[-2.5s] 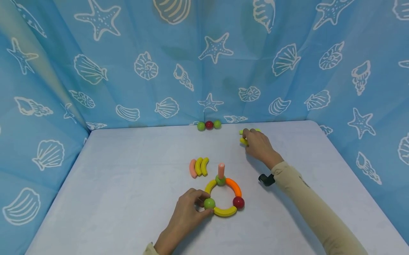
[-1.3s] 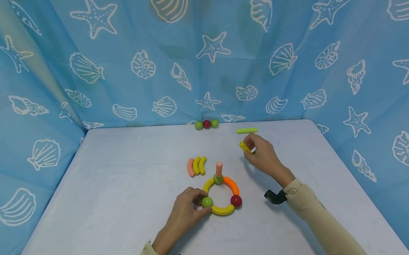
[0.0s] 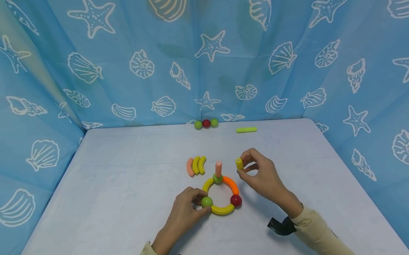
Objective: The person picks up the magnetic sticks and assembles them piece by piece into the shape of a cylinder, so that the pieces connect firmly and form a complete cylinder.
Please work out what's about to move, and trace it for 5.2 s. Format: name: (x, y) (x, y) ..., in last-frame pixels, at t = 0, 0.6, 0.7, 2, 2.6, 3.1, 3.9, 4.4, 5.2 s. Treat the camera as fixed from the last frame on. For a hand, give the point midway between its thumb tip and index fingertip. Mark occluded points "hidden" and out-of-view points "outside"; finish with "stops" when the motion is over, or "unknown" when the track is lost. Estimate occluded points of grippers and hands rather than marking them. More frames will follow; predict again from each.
yellow straight magnetic stick: (240, 165) (231, 174) (229, 175) (206, 193) stops
right hand: (241, 165) (232, 174) (231, 175) (208, 192) (208, 193) (208, 193) (209, 193) (222, 192) (241, 168)

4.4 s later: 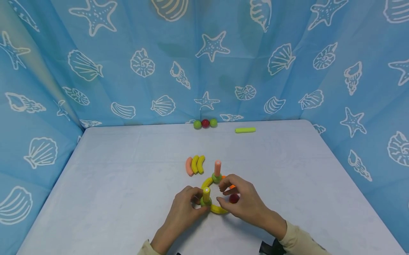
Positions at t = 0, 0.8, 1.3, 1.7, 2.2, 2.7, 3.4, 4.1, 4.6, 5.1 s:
light green straight magnetic stick: (245, 130) (245, 130) (245, 130) (245, 130) (245, 130) (245, 130) (242, 130) (243, 129) (243, 133) (247, 138)
right hand: (221, 191) (239, 167) (245, 156) (248, 147) (247, 140) (246, 133) (243, 130) (243, 130) (244, 133) (245, 138)

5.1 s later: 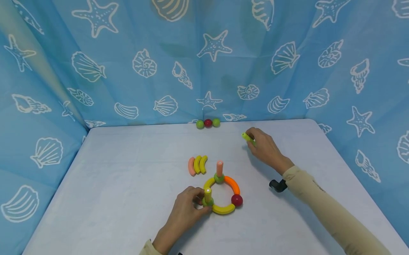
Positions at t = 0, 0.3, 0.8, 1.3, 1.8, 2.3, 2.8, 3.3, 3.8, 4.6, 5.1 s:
light green straight magnetic stick: (249, 139) (247, 143) (245, 152) (243, 161) (244, 169) (243, 179) (241, 187) (240, 192) (241, 194) stops
right hand: (248, 138) (246, 143) (245, 152) (244, 162) (244, 168) (244, 177) (242, 185) (242, 190) (241, 194) (240, 202) (242, 202)

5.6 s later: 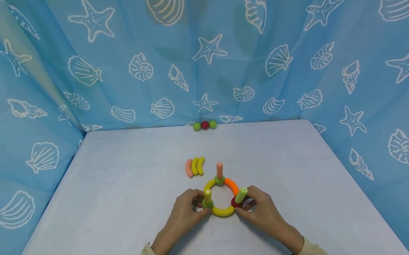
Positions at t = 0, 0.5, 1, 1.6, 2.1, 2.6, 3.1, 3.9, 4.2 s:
left hand: (212, 201) (204, 198) (186, 181) (181, 159) (185, 146) (190, 138) (195, 131) (202, 126) (203, 127)

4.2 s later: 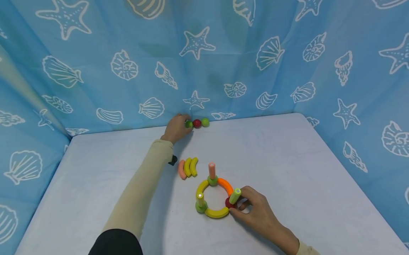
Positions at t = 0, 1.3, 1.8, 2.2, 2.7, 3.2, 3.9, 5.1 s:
green magnetic ball: (189, 125) (175, 133) (165, 140) (154, 147) (160, 161) (167, 170) (186, 175) (214, 165)
left hand: (195, 125) (181, 135) (173, 141) (163, 148) (169, 162) (176, 172) (194, 177) (221, 166)

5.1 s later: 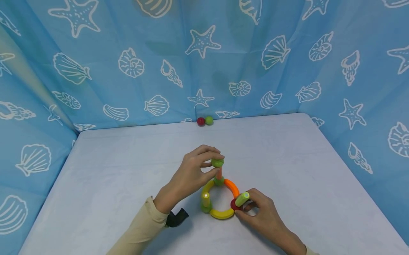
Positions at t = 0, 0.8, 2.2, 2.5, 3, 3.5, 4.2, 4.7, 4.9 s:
left hand: (224, 164) (227, 164) (215, 166) (204, 174) (194, 186) (180, 188) (167, 173) (169, 152) (171, 147)

